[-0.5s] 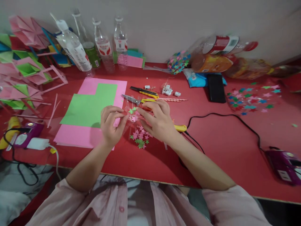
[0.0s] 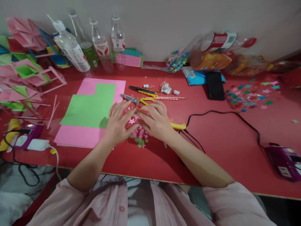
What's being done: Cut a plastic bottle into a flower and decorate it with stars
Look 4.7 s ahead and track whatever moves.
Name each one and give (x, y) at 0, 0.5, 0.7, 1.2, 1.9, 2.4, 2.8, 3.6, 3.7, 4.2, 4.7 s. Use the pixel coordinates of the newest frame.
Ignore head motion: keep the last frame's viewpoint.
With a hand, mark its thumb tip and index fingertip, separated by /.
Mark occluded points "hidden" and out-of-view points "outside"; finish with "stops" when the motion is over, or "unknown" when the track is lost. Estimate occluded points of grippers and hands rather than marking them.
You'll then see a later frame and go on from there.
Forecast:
left hand: (138, 123)/(137, 110) (133, 121)/(137, 108) (133, 121)/(137, 108) (132, 121)/(137, 109) (133, 124)/(133, 109) (129, 122)/(127, 103) (117, 111)/(118, 98) (120, 106)/(123, 100) (121, 109)/(123, 103) (124, 118)/(126, 114) (120, 117)/(123, 116)
right hand: (140, 118)/(136, 114) (137, 121)/(135, 118) (138, 121)/(135, 119) (138, 121)/(135, 117) (145, 117)/(138, 111) (152, 111)/(146, 107) (154, 110)/(147, 109) (149, 111)/(146, 110) (148, 110)/(145, 110) (140, 97)/(134, 98) (131, 95)/(127, 96)

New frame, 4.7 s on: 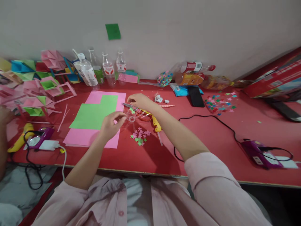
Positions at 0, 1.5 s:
right hand: (132, 103)/(128, 104) (149, 109)/(144, 104)

